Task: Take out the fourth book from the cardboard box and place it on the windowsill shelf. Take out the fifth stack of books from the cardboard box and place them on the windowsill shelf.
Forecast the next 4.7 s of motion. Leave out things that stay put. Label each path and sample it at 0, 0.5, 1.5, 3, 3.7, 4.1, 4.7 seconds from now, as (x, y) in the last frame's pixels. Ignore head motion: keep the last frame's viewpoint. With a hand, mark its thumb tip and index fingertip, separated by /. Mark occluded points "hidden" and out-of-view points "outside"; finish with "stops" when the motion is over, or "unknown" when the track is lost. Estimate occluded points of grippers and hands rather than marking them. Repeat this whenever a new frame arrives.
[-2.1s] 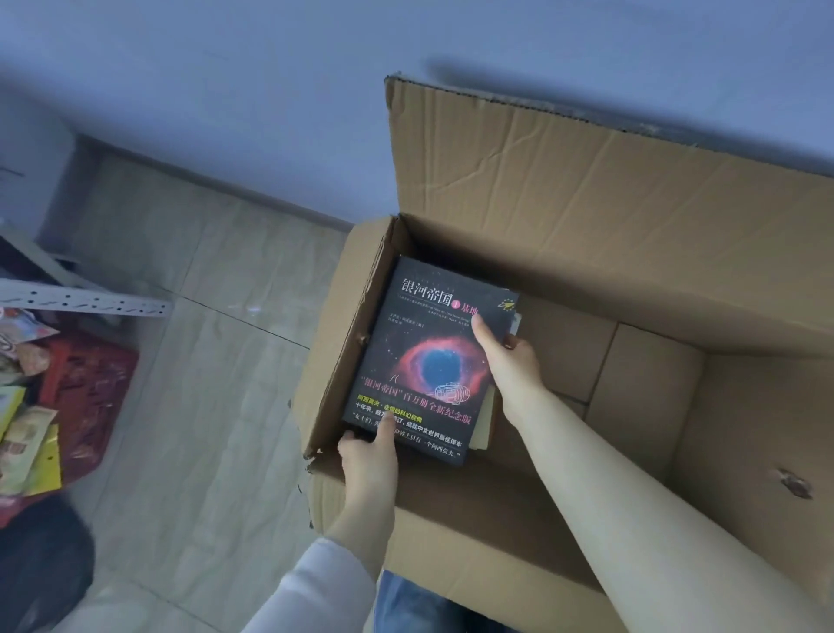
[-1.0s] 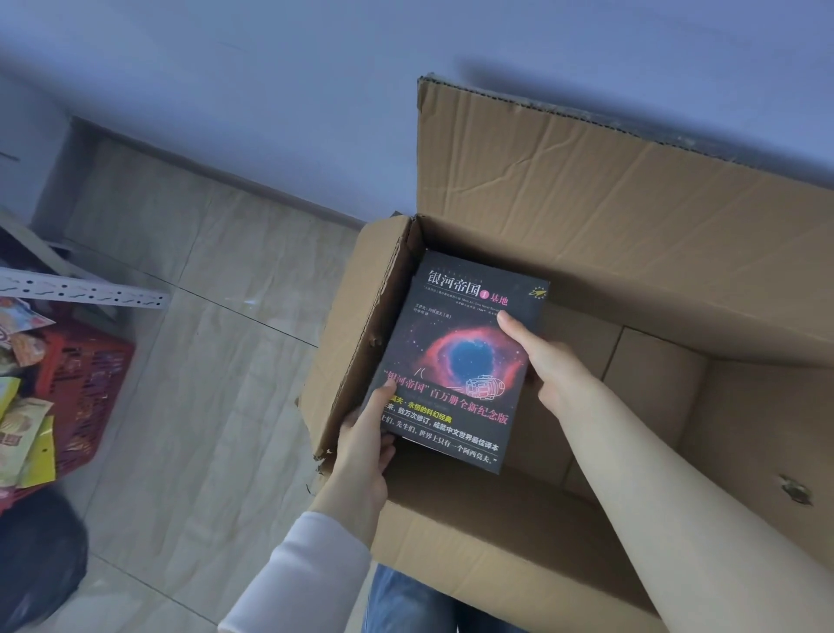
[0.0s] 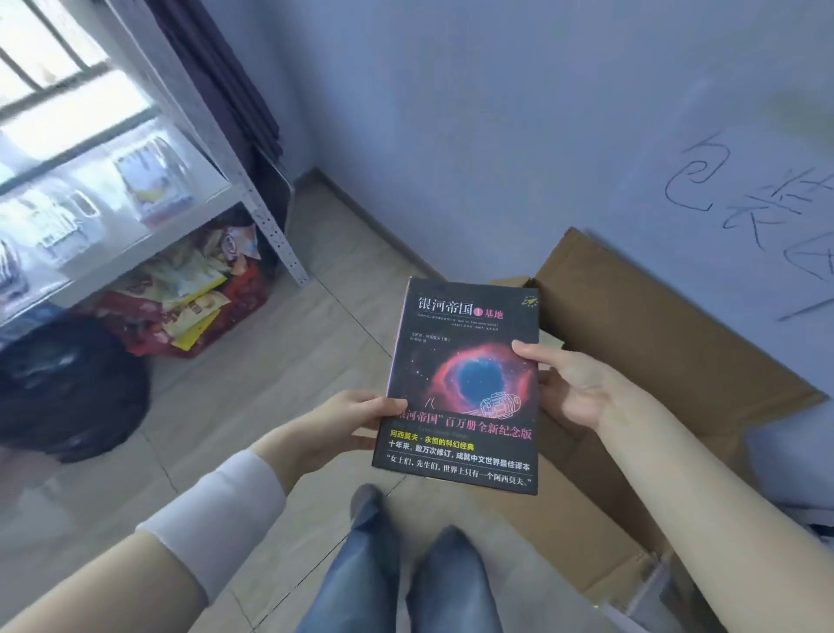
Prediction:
book stack with dark nebula cover: (464, 384) outside outside outside outside outside hidden
left hand: (406, 408)/(413, 416) outside outside outside outside outside (336, 226)/(360, 183)
right hand: (503, 349)/(497, 346) outside outside outside outside outside (474, 334)/(550, 319)

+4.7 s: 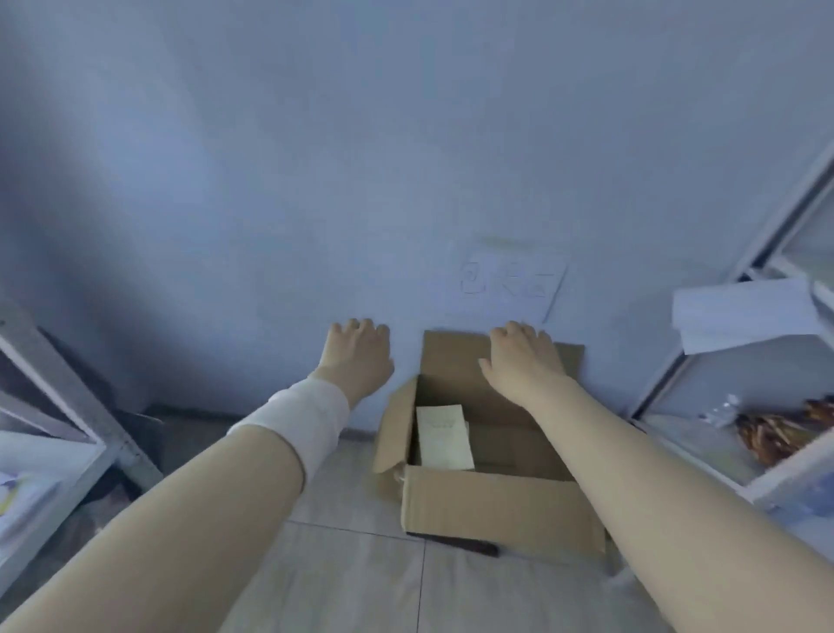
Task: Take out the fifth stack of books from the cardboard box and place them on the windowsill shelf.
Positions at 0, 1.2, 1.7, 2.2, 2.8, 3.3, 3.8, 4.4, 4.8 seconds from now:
book stack with cream cover: (444, 437) (440, 459) (441, 459) (450, 462) (451, 460) (451, 456) (448, 454) (462, 433) (463, 419)
left hand: (388, 350)/(379, 331) (432, 430)/(421, 440) (435, 434)/(424, 438) (443, 430)/(429, 439) (445, 432)/(436, 438) (443, 432)/(431, 437) (444, 432)/(429, 437) (448, 412)/(443, 415) (439, 399)/(437, 407)
right hand: (481, 352)/(497, 336) (463, 452)/(469, 461) (466, 456)/(471, 456) (474, 461)/(475, 463) (474, 460)/(473, 463) (472, 459)/(468, 457) (469, 458)/(469, 457) (483, 440)/(484, 440) (490, 423)/(486, 432)

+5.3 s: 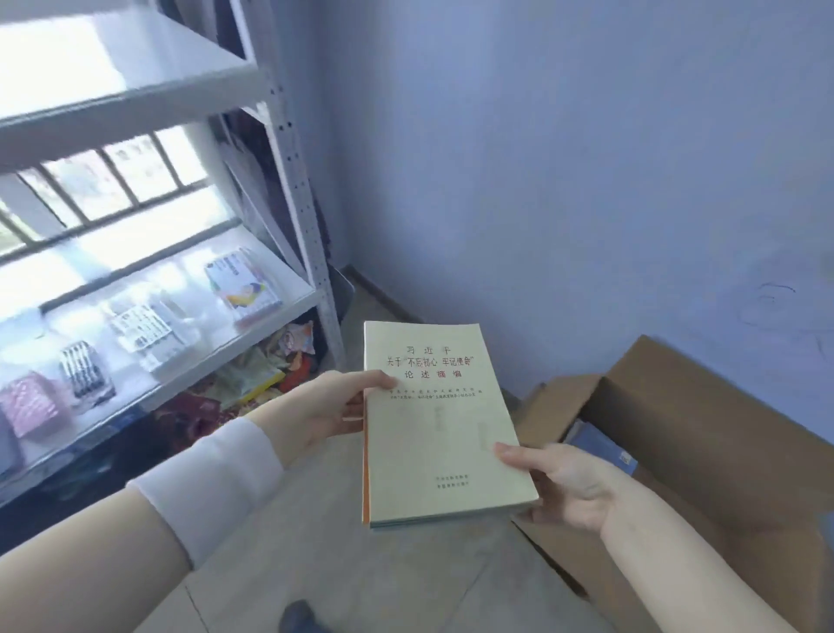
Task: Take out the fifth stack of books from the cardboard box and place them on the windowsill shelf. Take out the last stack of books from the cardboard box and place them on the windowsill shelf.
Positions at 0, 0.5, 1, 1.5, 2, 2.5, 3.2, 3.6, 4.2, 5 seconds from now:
book stack with cream cover: (442, 420) outside outside outside outside outside outside stops
left hand: (396, 386)/(391, 389) outside outside outside outside outside outside outside (622, 275)/(611, 232) (693, 394)/(679, 379)
right hand: (490, 462)/(480, 463) outside outside outside outside outside outside (59, 92)/(104, 61) (774, 347)/(820, 319) (754, 460)/(767, 458)

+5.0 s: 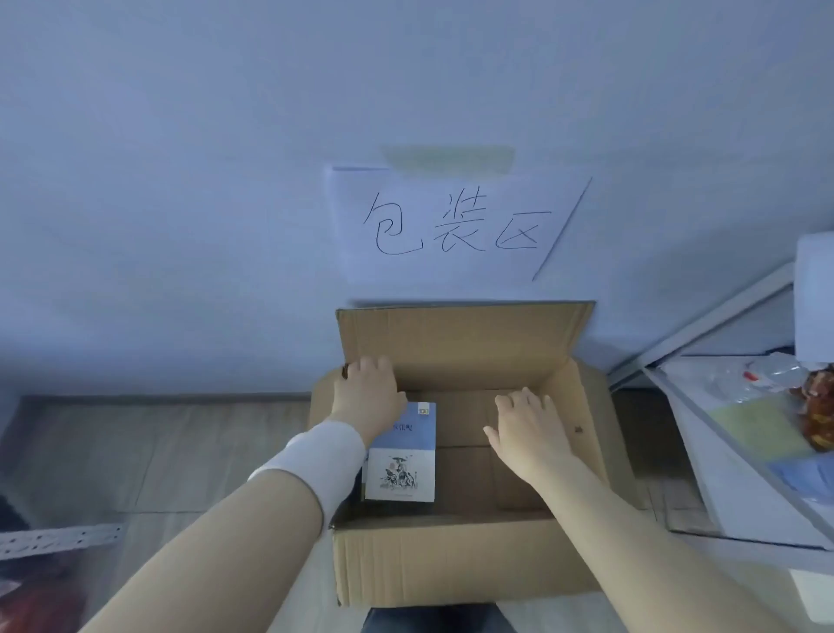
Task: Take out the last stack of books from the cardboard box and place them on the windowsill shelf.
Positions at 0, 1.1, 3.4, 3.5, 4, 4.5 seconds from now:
left hand: (399, 389)/(384, 371) (393, 437)/(384, 443) unknown
right hand: (486, 421)/(500, 395) (412, 456)/(417, 456) unknown

